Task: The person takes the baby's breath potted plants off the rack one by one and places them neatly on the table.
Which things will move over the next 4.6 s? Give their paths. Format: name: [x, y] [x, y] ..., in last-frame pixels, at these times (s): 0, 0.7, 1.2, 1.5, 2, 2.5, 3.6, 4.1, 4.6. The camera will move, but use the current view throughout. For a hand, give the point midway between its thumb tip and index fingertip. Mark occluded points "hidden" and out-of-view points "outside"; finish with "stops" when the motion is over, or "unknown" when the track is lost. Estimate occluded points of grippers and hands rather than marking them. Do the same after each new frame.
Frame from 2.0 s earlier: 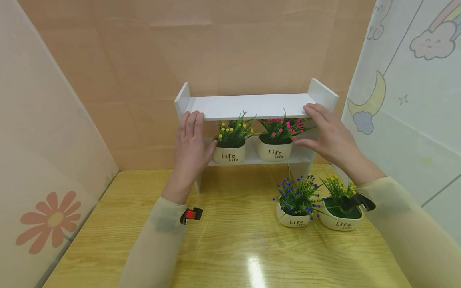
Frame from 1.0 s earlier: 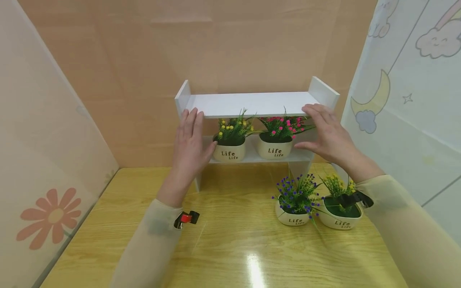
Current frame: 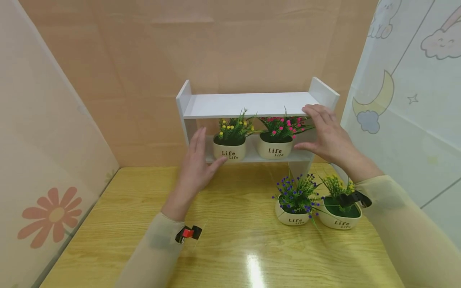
white pot with round yellow flowers: [230, 142] [230, 142] [230, 142] [230, 142] [230, 143] [230, 142] [230, 145] [228, 151] [227, 158]
left hand: [218, 142] [224, 142] [226, 140] [228, 139] [228, 139] [230, 139] [229, 144] [228, 151] [226, 158]

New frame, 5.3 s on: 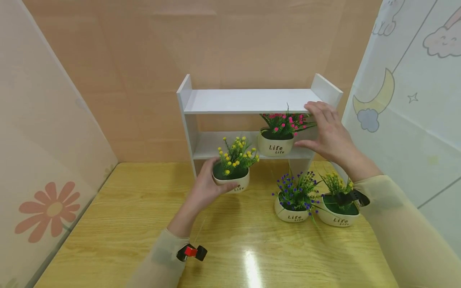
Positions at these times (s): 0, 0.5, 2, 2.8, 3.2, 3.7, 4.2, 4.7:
white pot with round yellow flowers: [233, 170] [237, 182] [245, 202] stops
left hand: [232, 172] [235, 183] [245, 202] [245, 204] [246, 204] [247, 204] [246, 202] [242, 192]

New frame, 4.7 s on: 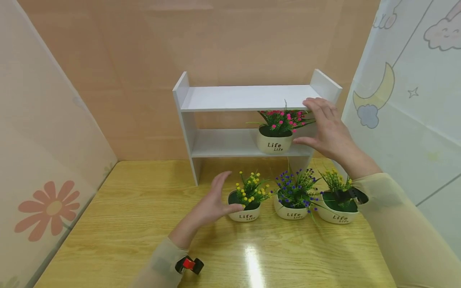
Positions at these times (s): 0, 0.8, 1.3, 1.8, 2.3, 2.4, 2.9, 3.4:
left hand: [241, 191] [236, 163] [243, 149] [251, 141] [258, 134] [260, 133] [267, 130] [274, 131]

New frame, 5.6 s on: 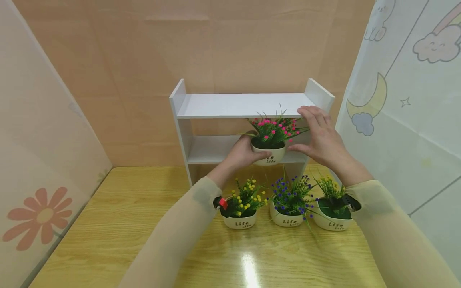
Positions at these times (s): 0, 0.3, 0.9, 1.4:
white pot with pink flowers: [269, 144] [267, 146] [264, 151] [259, 155]
left hand: [271, 144] [268, 146] [265, 151] [258, 154]

